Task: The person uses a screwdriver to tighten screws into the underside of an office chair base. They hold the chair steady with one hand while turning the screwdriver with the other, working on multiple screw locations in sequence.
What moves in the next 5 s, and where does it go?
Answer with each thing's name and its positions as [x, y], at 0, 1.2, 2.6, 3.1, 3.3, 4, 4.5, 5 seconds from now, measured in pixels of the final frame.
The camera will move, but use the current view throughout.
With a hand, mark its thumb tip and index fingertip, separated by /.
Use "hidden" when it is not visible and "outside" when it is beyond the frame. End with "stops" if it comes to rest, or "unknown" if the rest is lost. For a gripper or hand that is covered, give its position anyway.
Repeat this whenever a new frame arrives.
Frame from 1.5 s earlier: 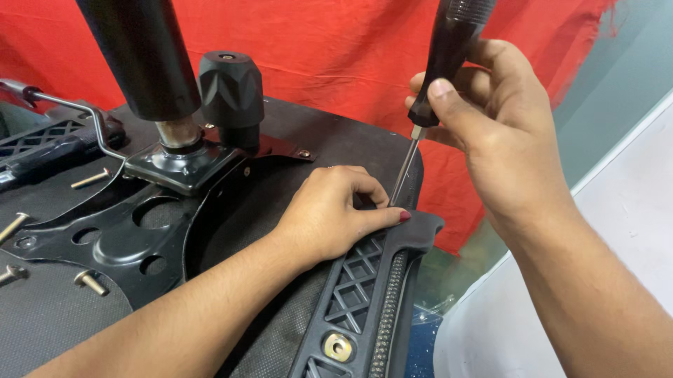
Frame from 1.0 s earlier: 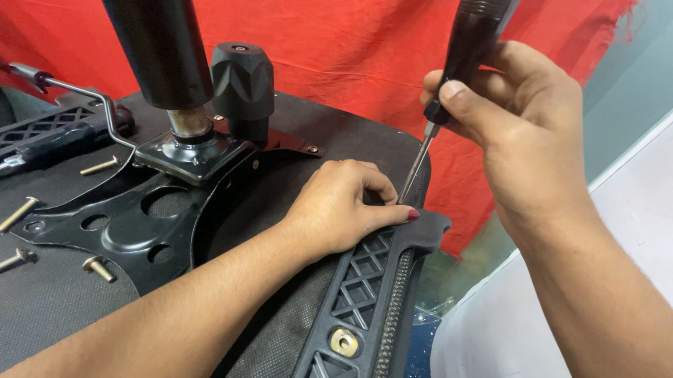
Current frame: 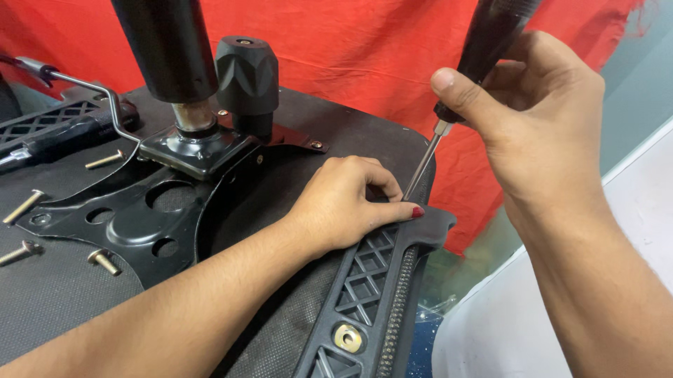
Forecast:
black-handled screwdriver: [457, 94] [463, 100] [457, 94] [467, 98] [462, 96] [461, 97] [471, 99] [479, 100]
right hand: [442, 78]/[466, 53] [439, 87]/[464, 56] [453, 83]/[469, 38] [446, 73]/[478, 37] [465, 81]/[493, 38] [473, 75]/[500, 35] [453, 82]/[486, 50] [460, 79]/[493, 50]

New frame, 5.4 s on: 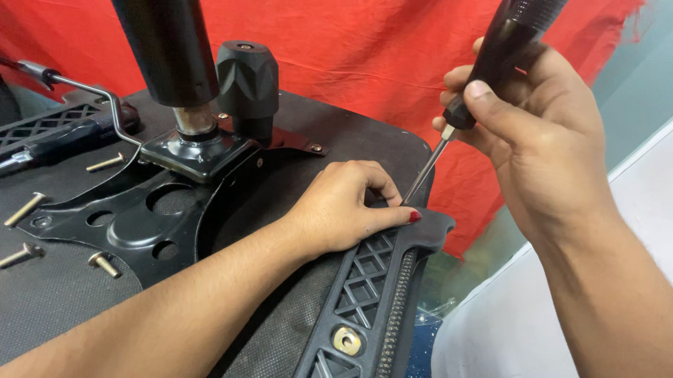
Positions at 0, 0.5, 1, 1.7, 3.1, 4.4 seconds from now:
black-handled screwdriver: [467, 99] [466, 100] [462, 97] [458, 96] [484, 93] [472, 91]
left hand: [413, 219]/[388, 209] [412, 217]/[386, 211] [413, 213]/[386, 209] [413, 215]/[386, 209] [404, 234]/[395, 206] [417, 217]/[387, 208]
right hand: [469, 82]/[480, 46] [461, 80]/[475, 61] [444, 87]/[466, 58] [440, 95]/[459, 59] [486, 69]/[490, 60] [477, 68]/[488, 35]

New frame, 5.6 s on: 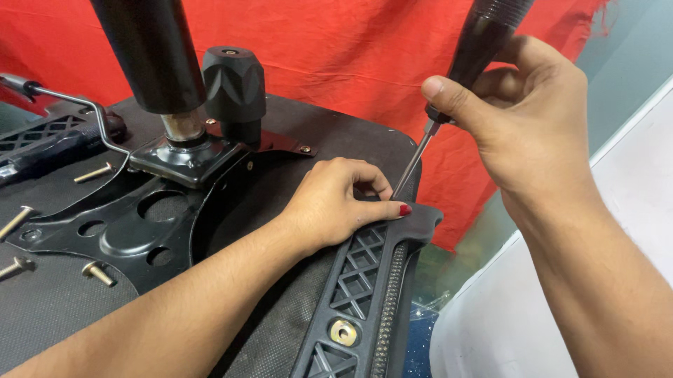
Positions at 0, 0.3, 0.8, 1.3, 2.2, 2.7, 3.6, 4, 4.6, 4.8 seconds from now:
right hand: [436, 90]/[458, 56] [445, 80]/[445, 51] [429, 94]/[434, 72] [412, 91]/[429, 82] [429, 82]/[454, 43] [422, 85]/[452, 58] [432, 80]/[444, 63] [437, 79]/[458, 55] [445, 70]/[458, 48] [422, 85]/[452, 58]

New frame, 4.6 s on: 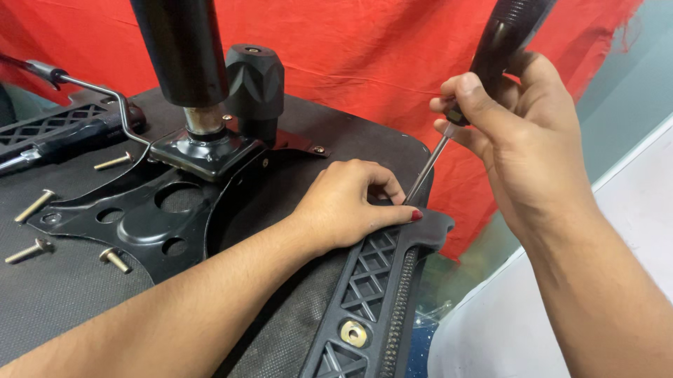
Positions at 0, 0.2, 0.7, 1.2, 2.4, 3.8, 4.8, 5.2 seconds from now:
black-handled screwdriver: [469, 98] [471, 101] [461, 100] [452, 103] [464, 102] [467, 100] [467, 99] [459, 98]
right hand: [464, 78]/[477, 56] [441, 92]/[471, 66] [466, 87]/[463, 62] [452, 96]/[461, 74] [449, 86]/[468, 68] [460, 93]/[475, 63] [462, 86]/[470, 69] [464, 83]/[474, 51]

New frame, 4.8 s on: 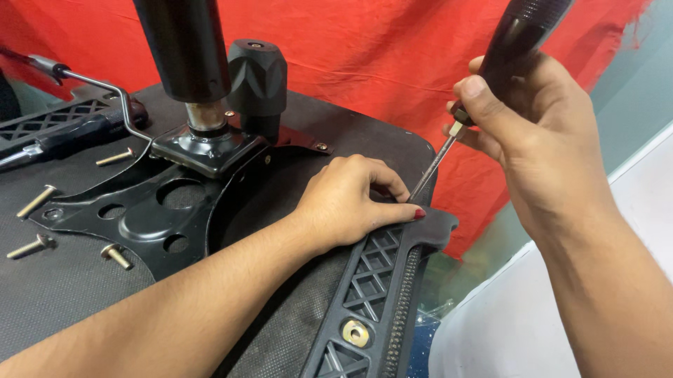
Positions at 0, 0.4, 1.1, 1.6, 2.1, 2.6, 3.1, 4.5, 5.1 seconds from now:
right hand: [470, 83]/[479, 66] [473, 80]/[483, 48] [469, 78]/[473, 53] [472, 88]/[477, 59] [465, 90]/[487, 69] [458, 87]/[487, 60] [481, 75]/[486, 56] [455, 84]/[481, 47] [469, 85]/[488, 61]

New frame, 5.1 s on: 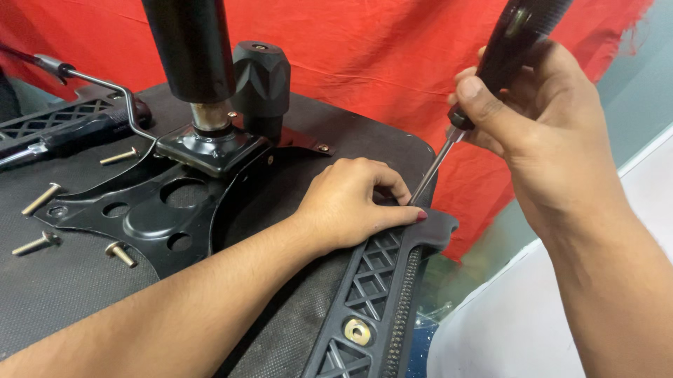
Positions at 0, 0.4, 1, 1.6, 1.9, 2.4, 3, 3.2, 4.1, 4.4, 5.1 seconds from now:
right hand: [470, 88]/[489, 64] [468, 93]/[478, 57] [469, 91]/[489, 53] [461, 79]/[482, 49] [477, 81]/[481, 50] [473, 94]/[481, 64] [474, 79]/[481, 57] [477, 75]/[481, 48] [462, 85]/[476, 62] [472, 94]/[491, 63] [475, 94]/[499, 63]

